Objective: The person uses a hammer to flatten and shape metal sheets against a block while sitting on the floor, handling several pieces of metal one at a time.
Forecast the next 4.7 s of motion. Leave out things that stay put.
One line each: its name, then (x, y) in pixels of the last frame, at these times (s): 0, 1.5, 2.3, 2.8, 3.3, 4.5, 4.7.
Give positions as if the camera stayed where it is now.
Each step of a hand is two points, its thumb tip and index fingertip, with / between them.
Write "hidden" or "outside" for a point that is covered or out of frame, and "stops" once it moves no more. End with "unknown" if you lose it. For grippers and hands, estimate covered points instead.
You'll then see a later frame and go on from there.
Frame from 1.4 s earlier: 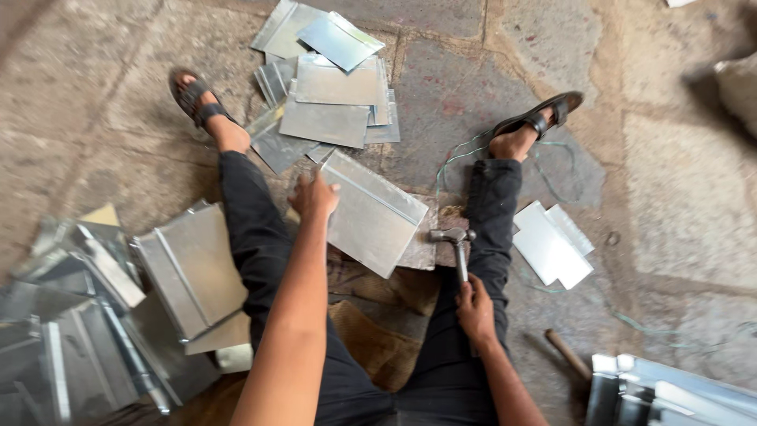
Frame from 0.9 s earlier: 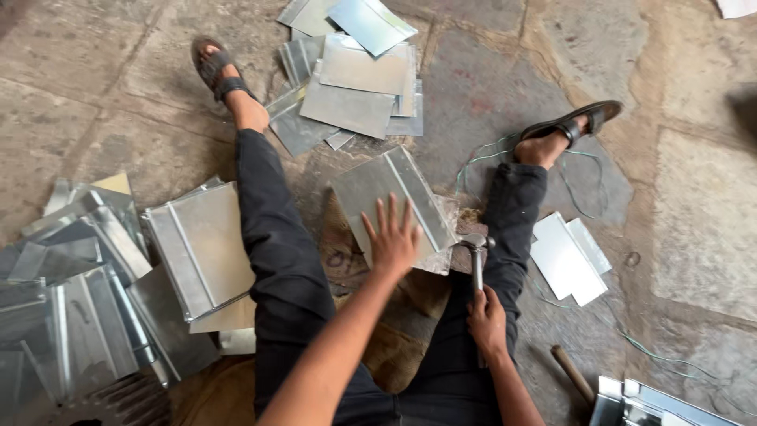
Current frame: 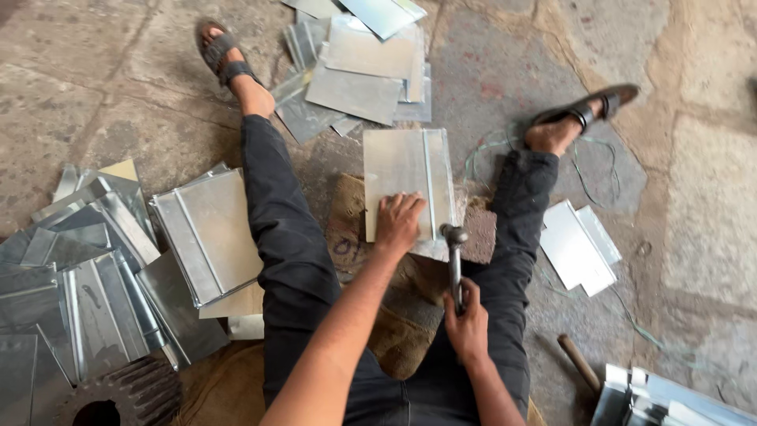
ball-peen hammer: (455, 267) (492, 265) (476, 252) (465, 263) (461, 276) (625, 349) (457, 264)
left hand: (409, 214)/(423, 200) (411, 195)/(404, 169) (409, 195)/(403, 168) (411, 199)/(403, 169) (416, 192)/(384, 164) stops
right hand: (447, 290)/(463, 275) (493, 302)/(482, 294) (480, 283)/(478, 299) (465, 287)/(470, 297) (468, 306)/(468, 327) (549, 349)/(527, 315) (472, 293)/(470, 309)

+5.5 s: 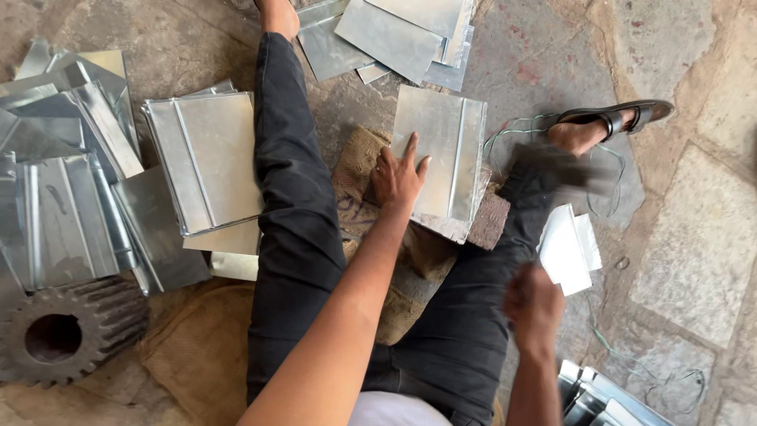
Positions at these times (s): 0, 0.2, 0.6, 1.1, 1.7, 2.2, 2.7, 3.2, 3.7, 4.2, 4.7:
ball-peen hammer: (546, 225) (663, 302) (522, 217) (480, 221) (473, 228) (463, 239) (484, 252) (520, 262) (505, 262) (492, 253) (477, 265)
right hand: (536, 269)/(521, 292) (576, 305)/(547, 278) (518, 265)/(499, 278) (481, 254)/(472, 271) (478, 260)/(470, 275) (470, 267)/(463, 283) (472, 278)/(467, 282) (508, 294)/(489, 293) (499, 303)/(475, 302) (483, 297)/(468, 309) (475, 297)/(464, 308)

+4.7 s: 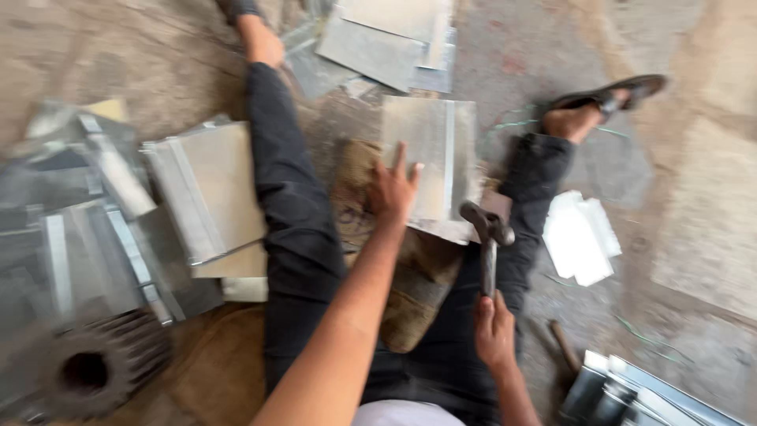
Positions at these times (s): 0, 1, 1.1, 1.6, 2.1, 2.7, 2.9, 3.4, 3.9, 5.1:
ball-peen hammer: (490, 263) (509, 222) (479, 225) (482, 226) (491, 232) (484, 272) (516, 274) (514, 278) (507, 268) (476, 266)
rectangular metal sheet with a seam: (428, 160) (437, 162) (436, 163) (431, 166) (434, 155) (432, 159) (431, 169) (425, 208) (427, 204) (415, 178)
left hand: (419, 165)/(399, 141) (421, 169)/(405, 148) (422, 172)/(406, 149) (418, 166)/(403, 144) (419, 164)/(403, 141) (419, 164)/(381, 141) (421, 174)/(383, 149) (408, 196)/(406, 155) (454, 245)/(453, 203) (393, 175)/(359, 186)
right hand: (490, 296)/(481, 308) (499, 252)/(485, 262) (492, 252)/(485, 266) (489, 254)/(480, 271) (493, 272)/(480, 289) (492, 307)/(476, 319) (511, 306)/(493, 314) (510, 305)/(494, 316) (503, 301)/(487, 310) (479, 299)/(477, 315)

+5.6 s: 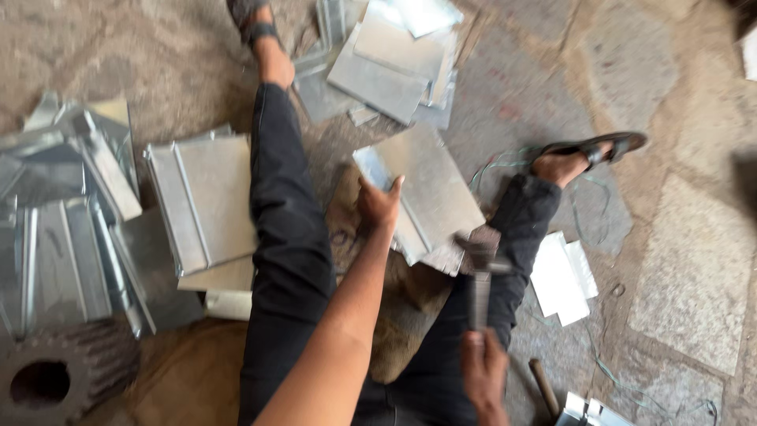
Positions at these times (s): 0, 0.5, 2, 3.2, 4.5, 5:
ball-peen hammer: (480, 298) (482, 304) (467, 268) (447, 261) (476, 247) (504, 257)
rectangular metal sheet with a seam: (419, 193) (417, 188) (435, 193) stops
left hand: (403, 173)/(363, 174) (398, 176)/(364, 179) (417, 166)/(386, 158) (419, 165)/(392, 162) stops
right hand: (475, 331)/(469, 339) (459, 323)/(459, 326) (475, 300)/(468, 312) (456, 295)/(458, 291) (479, 296)/(475, 302) (495, 303)/(487, 313)

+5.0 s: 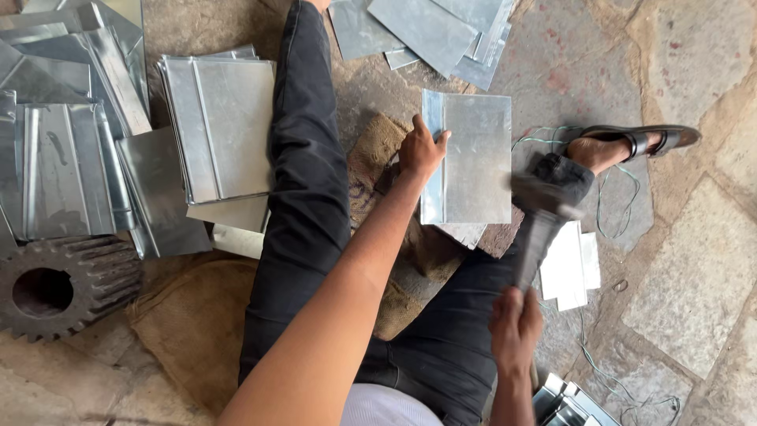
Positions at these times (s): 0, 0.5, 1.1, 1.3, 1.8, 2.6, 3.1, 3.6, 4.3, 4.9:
ball-peen hammer: (532, 248) (509, 255) (531, 277) (470, 265) (476, 261) (487, 276) (519, 286) (517, 282) (502, 278) (507, 279)
rectangular metal sheet with a seam: (466, 159) (466, 162) (469, 160) (464, 159) (465, 160) (454, 149) (469, 180) (450, 171) (450, 169) (455, 173)
left hand: (446, 134)/(423, 128) (449, 135)/(422, 126) (446, 135)/(419, 125) (443, 135)/(418, 129) (446, 132)/(415, 119) (418, 129)/(407, 126) (474, 203)/(504, 204) (445, 242)/(464, 198) (446, 202)/(440, 128) (451, 207)/(442, 144)
right hand: (513, 293)/(501, 301) (499, 302)/(492, 308) (505, 314)/(497, 318) (478, 296)/(481, 302) (482, 295)/(481, 305) (485, 307)/(476, 323) (512, 314)/(492, 319) (509, 312)/(489, 319) (493, 307)/(481, 321) (493, 309)/(481, 317)

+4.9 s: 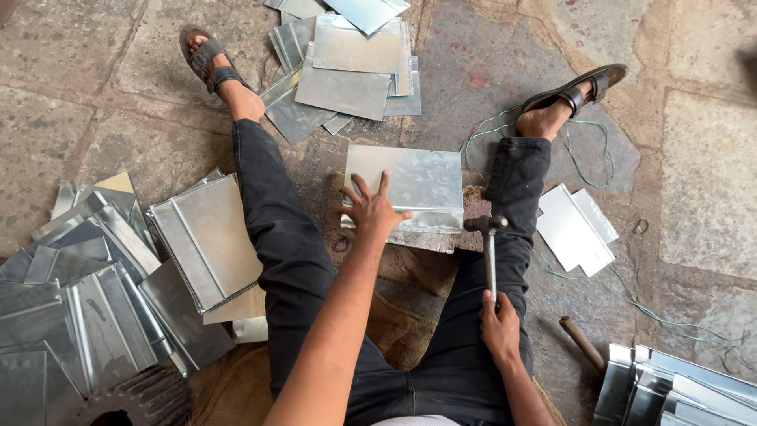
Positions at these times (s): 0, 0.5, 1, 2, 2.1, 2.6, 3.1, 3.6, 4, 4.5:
ball-peen hammer: (490, 260) (703, 355) (522, 213) (677, 332) (608, 305) (675, 281) (533, 196) (462, 231) (450, 258) (452, 269)
rectangular metal sheet with a seam: (403, 189) (400, 189) (399, 180) (400, 183) (402, 185) (401, 180) (401, 177) (402, 178) (411, 172) (408, 188)
left hand: (412, 218)/(382, 171) (409, 219)/(403, 168) (404, 213)/(398, 162) (406, 214)/(399, 160) (404, 211)/(399, 160) (404, 207)/(399, 157) (401, 211)/(400, 159) (404, 209)/(400, 158) (406, 215)/(408, 177) (374, 238)/(401, 207)
right hand: (487, 294)/(483, 306) (652, 353)/(645, 310) (509, 262)/(503, 273) (625, 327)/(616, 289) (533, 293)/(546, 263) (637, 298)/(613, 269) (526, 257)/(511, 266) (473, 268)/(476, 275) (449, 298)/(451, 295) (449, 304)/(449, 307)

